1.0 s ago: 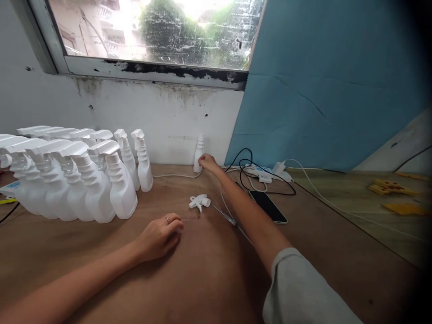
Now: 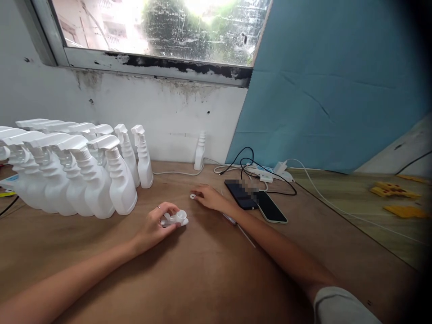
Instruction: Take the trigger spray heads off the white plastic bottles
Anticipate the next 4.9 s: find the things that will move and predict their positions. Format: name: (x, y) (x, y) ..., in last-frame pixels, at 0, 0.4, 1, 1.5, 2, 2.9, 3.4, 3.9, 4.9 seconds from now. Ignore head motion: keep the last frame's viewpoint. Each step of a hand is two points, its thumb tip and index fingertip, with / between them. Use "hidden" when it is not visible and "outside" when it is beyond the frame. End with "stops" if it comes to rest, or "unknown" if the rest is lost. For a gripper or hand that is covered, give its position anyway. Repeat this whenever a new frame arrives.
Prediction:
white trigger spray head: (175, 218) (175, 219) (174, 221) (174, 223) (174, 225) (180, 224) stops
thin white dip tube: (245, 235) (245, 235) (245, 235) (245, 235) (245, 235) (227, 205) (204, 184) (201, 186) (185, 189)
small white gasket ring: (193, 196) (185, 203) (179, 211) (178, 212) (178, 215) hidden hidden hidden hidden
right hand: (193, 195)/(191, 195) (187, 202)/(186, 205) (186, 222)/(181, 221) (183, 222)/(179, 219) (184, 222)/(179, 223) (214, 193)/(219, 195) (203, 180)/(202, 183) (201, 182)/(200, 185) (179, 212)/(181, 218)

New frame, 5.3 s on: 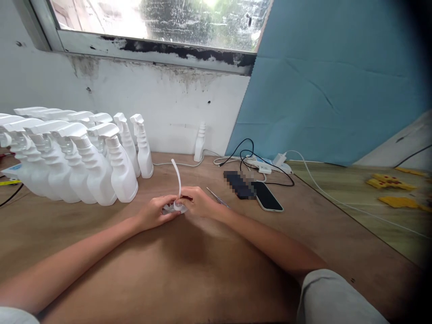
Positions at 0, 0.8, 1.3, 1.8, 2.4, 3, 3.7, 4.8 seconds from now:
white plastic bottle body: (200, 144) (200, 144) (202, 142) (203, 138) (198, 189) (196, 194) stops
white trigger spray head: (175, 207) (189, 212) (205, 232) (211, 234) outside (309, 64) (225, 81) (204, 146)
thin white dip tube: (178, 178) (195, 177) (218, 191) (225, 189) (297, 135) (242, 135) (215, 134) hidden
left hand: (178, 212)/(182, 202) (172, 196)/(175, 189) (198, 157)/(202, 151) (202, 151)/(203, 142) (187, 207)/(183, 185) (188, 215)/(185, 191) stops
right hand: (180, 200)/(181, 206) (191, 195)/(192, 203) (215, 214)/(219, 220) (220, 231)/(203, 224) outside/(406, 79) (306, 69)/(282, 87) (218, 98)/(211, 112) (202, 161)/(194, 161)

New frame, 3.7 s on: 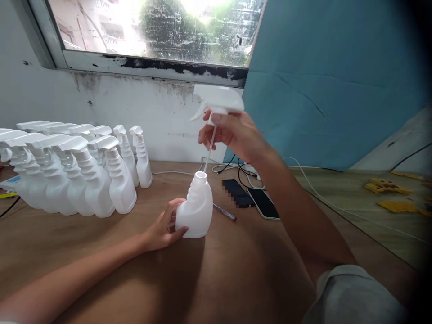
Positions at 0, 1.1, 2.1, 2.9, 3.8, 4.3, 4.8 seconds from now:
white trigger spray head: (218, 100) (201, 158) (201, 165) stops
left hand: (187, 229)/(185, 203) (187, 229)/(185, 203) (199, 160)/(202, 157) stops
right hand: (212, 115)/(206, 127) (199, 173)/(191, 173) (195, 182)/(193, 178) (202, 180)/(193, 177) (202, 179)/(195, 177) (197, 183)/(194, 174) (202, 179)/(196, 170)

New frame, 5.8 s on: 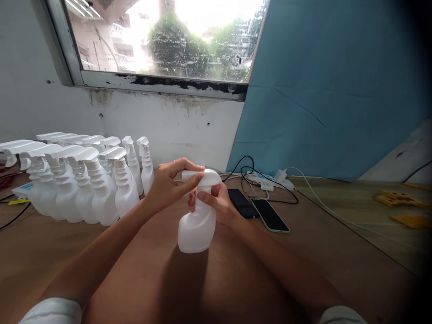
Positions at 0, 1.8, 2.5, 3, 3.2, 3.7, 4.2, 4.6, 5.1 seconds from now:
white plastic bottle body: (198, 224) (192, 230) (166, 200) (149, 192) (147, 193) (141, 193) stops
white trigger spray head: (204, 178) (193, 183) (163, 161) (143, 153) (141, 154) (134, 154) stops
right hand: (201, 194)/(195, 188) (185, 217)/(183, 200) (168, 221)/(170, 198) (158, 203)/(162, 192) (154, 216)/(158, 204) (151, 225)/(153, 216) stops

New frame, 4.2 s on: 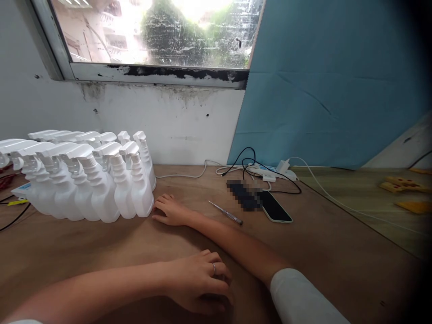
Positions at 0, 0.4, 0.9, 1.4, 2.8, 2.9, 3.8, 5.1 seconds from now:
white trigger spray head: (131, 149) (131, 149) (131, 149) (131, 149) (131, 149) (131, 149) (131, 149) (144, 150)
left hand: (225, 317)/(232, 303) (225, 318)/(232, 303) (225, 317)/(233, 303) (226, 317)/(232, 303) (225, 317)/(233, 303) (225, 317)/(233, 303) (226, 318)/(233, 303) (221, 304)/(219, 295)
right hand: (153, 219)/(155, 212) (153, 219)/(154, 212) (153, 219)/(155, 212) (153, 219)/(155, 212) (153, 219)/(155, 212) (153, 219)/(155, 212) (153, 219)/(155, 212) (140, 165)/(145, 160)

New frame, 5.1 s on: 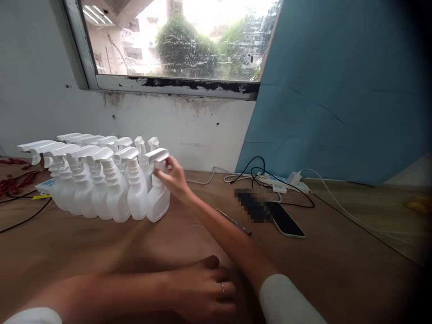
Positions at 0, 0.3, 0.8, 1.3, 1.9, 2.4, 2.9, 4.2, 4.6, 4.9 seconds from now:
white plastic bottle body: (158, 193) (205, 200) (204, 206) (206, 206) (201, 190) (206, 159) hidden (211, 164) stops
white trigger spray head: (157, 156) (223, 149) (219, 147) (212, 149) outside outside (431, 104) (189, 200) (189, 205) (191, 206)
thin white dip tube: hidden hidden hidden hidden (314, 142) (341, 151) (311, 162) (248, 235) stops
small clear-handled screwdriver: (235, 222) (235, 222) (235, 222) (235, 222) (235, 222) (235, 222) (235, 222) hidden (245, 221) (236, 210)
left hand: (228, 318)/(226, 308) (209, 222)/(203, 200) (206, 216)/(203, 201) (207, 215)/(204, 199) (205, 197)/(200, 186) (210, 165)/(206, 162) unknown
right hand: (154, 170)/(158, 165) (211, 155)/(212, 155) (218, 153)/(206, 155) (214, 159)/(210, 153) (404, 140)/(420, 104) outside (404, 120)/(393, 108) (219, 202)/(217, 197) (239, 216)/(247, 219) (233, 210)/(236, 213)

